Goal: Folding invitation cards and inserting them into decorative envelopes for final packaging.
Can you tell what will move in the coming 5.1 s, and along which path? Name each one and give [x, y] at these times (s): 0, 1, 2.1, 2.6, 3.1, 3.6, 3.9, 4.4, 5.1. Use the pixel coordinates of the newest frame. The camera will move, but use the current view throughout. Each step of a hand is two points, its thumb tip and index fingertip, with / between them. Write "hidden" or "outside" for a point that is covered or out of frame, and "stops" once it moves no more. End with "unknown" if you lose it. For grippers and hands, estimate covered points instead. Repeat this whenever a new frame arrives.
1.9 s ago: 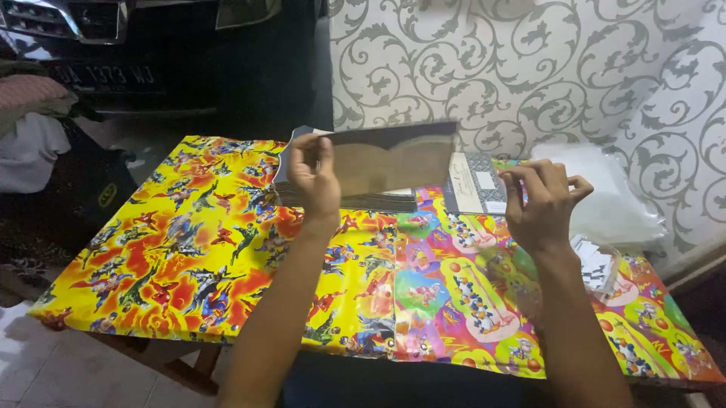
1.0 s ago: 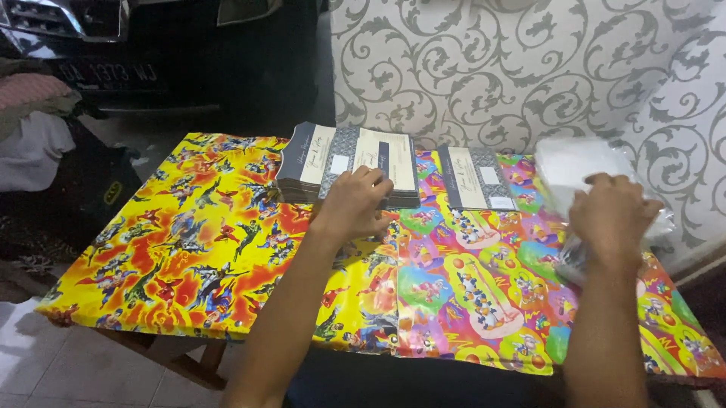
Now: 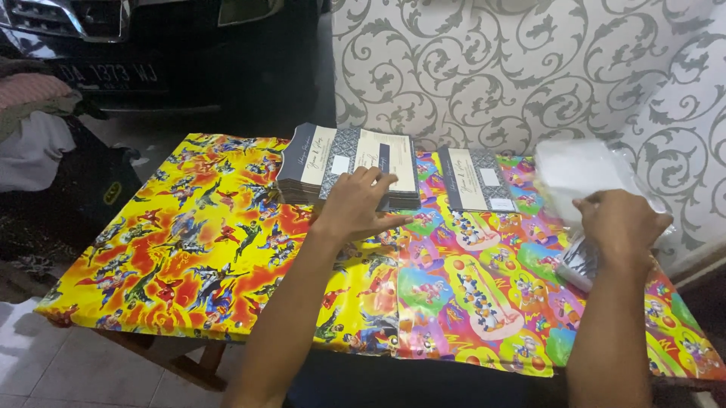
clear plastic sleeve: [592, 184] [448, 194] [439, 180] [438, 178] [441, 178] [438, 180] [438, 178] [430, 178] [395, 206]
left hand: [412, 218]/[397, 179] [417, 199]/[423, 183] [379, 152]/[380, 156] [388, 159]/[387, 160] [387, 160]/[388, 161] [387, 161]/[387, 162] [384, 159]/[383, 158] [366, 157]/[365, 145] [438, 210]/[432, 177]
right hand: [577, 201]/[586, 208] [470, 188]/[488, 184] [482, 190]/[492, 167] [481, 185]/[512, 169] [493, 179]/[507, 173] [491, 176]/[498, 175] [493, 176]/[499, 174] [488, 176]/[491, 172] [440, 206]/[436, 198]

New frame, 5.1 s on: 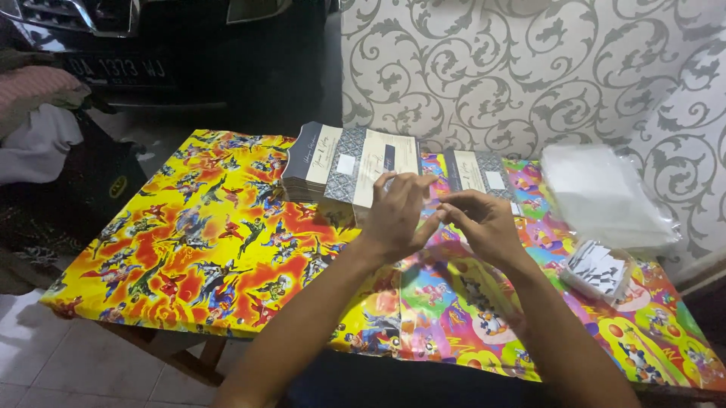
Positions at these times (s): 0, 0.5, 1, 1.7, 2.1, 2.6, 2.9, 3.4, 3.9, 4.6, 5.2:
folded navy and cream invitation card: [362, 167] [362, 167] [362, 167] [362, 167] [362, 167] [363, 170] [385, 175] [500, 169] [474, 180] [470, 190] [469, 196]
clear plastic sleeve: [399, 209] [395, 210] [386, 210] [383, 216] [379, 203] [343, 196] [350, 199] [360, 212] [361, 217] stops
left hand: [442, 213]/[437, 180] [433, 203]/[434, 189] [411, 182]/[403, 177] [398, 177]/[403, 173] [379, 174]/[385, 161] [342, 161]/[348, 140] [350, 166]/[359, 147] [386, 188]/[392, 165] [398, 192]/[400, 164] [404, 192]/[403, 161] [406, 197]/[407, 166]
right hand: [444, 209]/[440, 201] [441, 206]/[436, 198] [429, 229]/[433, 206] [426, 225]/[428, 214] [434, 212]/[432, 203] [403, 224]/[384, 198] [423, 196]/[428, 186] [553, 168]/[568, 159] [531, 166]/[544, 152] [531, 172]/[535, 152] [524, 170]/[526, 156]

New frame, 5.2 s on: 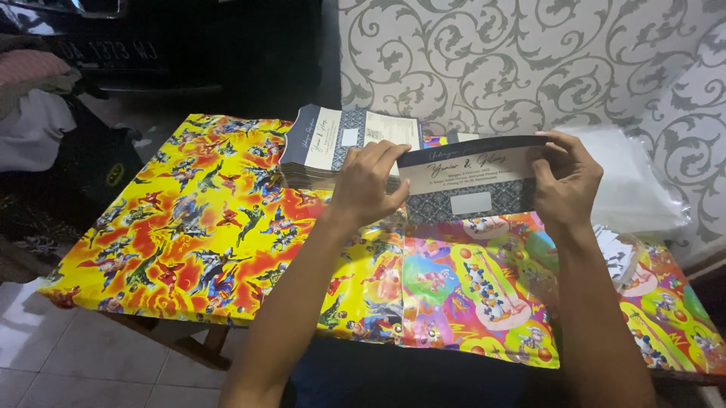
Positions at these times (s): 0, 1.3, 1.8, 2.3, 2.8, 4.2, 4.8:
folded navy and cream invitation card: [474, 179] [474, 196] [462, 193] [475, 178] [464, 176] [438, 162] [420, 168]
clear plastic sleeve: [363, 204] [369, 220] [365, 218] [371, 206] [370, 202] [372, 192] [379, 192]
left hand: [408, 181]/[409, 148] [408, 188]/[427, 168] [414, 173]/[415, 150] [437, 237]/[427, 146] [429, 226]/[428, 144] [426, 220]/[418, 134] [429, 215]/[420, 136]
right hand: [532, 151]/[534, 136] [533, 159]/[524, 149] [520, 163]/[512, 145] [538, 155]/[537, 136] [534, 153]/[535, 137] [499, 166]/[505, 140] [491, 169]/[490, 150]

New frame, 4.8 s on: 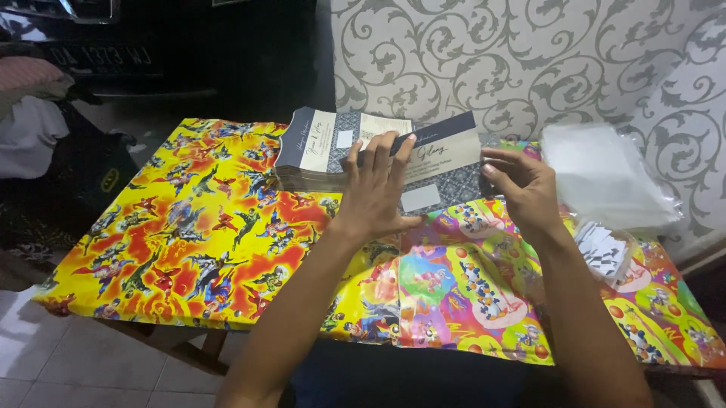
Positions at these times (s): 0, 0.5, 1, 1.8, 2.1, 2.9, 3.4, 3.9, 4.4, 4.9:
folded navy and cream invitation card: [414, 170] [401, 183] [387, 194] [384, 190] [377, 188] [379, 188] [379, 186] [388, 210] [380, 217] [376, 218]
clear plastic sleeve: [374, 195] [381, 193] [382, 200] [384, 194] [377, 190] [379, 190] [379, 188] [388, 211] [380, 218] [376, 220]
left hand: [424, 217]/[414, 139] [427, 226]/[424, 144] [432, 234]/[435, 152] [431, 225]/[428, 144] [426, 218]/[420, 140] [425, 220]/[422, 143] [427, 215]/[415, 140] [445, 208]/[416, 148] [415, 171]/[407, 153] [413, 175]/[424, 161]
right hand: [484, 170]/[483, 152] [472, 179]/[469, 161] [457, 183]/[455, 175] [453, 197]/[448, 178] [451, 198]/[448, 186] [449, 192]/[447, 184] [460, 183]/[457, 187] [448, 188]/[443, 182] [439, 195]/[437, 181] [567, 168]/[580, 173]

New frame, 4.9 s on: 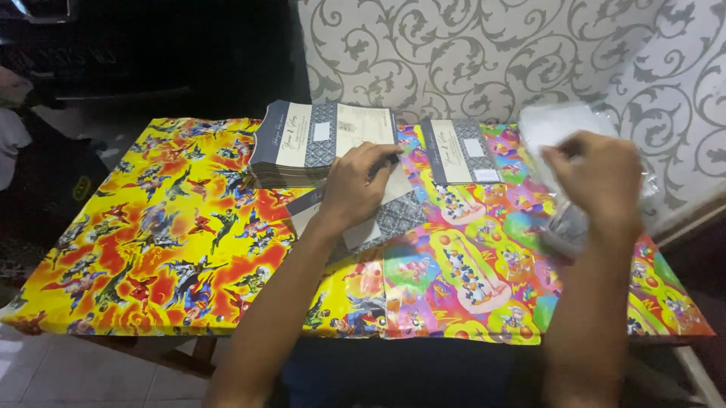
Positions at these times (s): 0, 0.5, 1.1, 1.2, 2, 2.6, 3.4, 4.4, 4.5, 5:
small white paper tag: hidden hidden [583, 161] [577, 153] [450, 157] [425, 175] [429, 176] [418, 177] [418, 179] [407, 188]
right hand: [544, 148]/[557, 152] [577, 202]/[582, 188] [598, 154]/[586, 154] [582, 145]/[570, 142] [464, 161]/[464, 150] [440, 175]/[437, 164] [429, 183]/[430, 178] [426, 174]/[421, 180] [424, 176]/[419, 179] [419, 193]/[422, 174]

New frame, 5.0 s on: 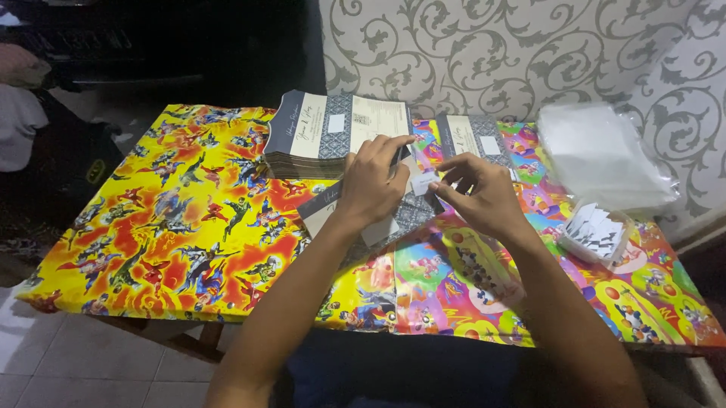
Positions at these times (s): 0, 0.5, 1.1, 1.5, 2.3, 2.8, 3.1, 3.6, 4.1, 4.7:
folded navy and cream invitation card: [371, 205] [370, 212] [406, 212] [416, 217] [446, 238] [437, 241] [438, 245] [459, 249] [471, 242] [471, 242]
clear plastic sleeve: [372, 206] [372, 212] [407, 209] [417, 213] [443, 236] [436, 238] [437, 242] [457, 249] [468, 243] [468, 244]
small white paper tag: [423, 182] [410, 197] [436, 179] [442, 193] [462, 229] [453, 236] [452, 238] [465, 235] hidden hidden
left hand: [400, 166]/[414, 141] [407, 155]/[408, 132] [406, 156]/[393, 116] [411, 155]/[410, 134] [399, 180]/[398, 176] [396, 188]/[398, 180] [398, 201]/[401, 175] [404, 207]/[402, 199] [404, 207]/[402, 200] [401, 212]/[401, 205]
right hand: [435, 188]/[439, 169] [435, 182]/[423, 178] [455, 163]/[467, 129] [463, 153]/[462, 142] [456, 175]/[453, 165] [455, 189]/[451, 181] [453, 191]/[449, 183] [448, 195]/[439, 183] [445, 193]/[435, 187] [448, 197]/[440, 189]

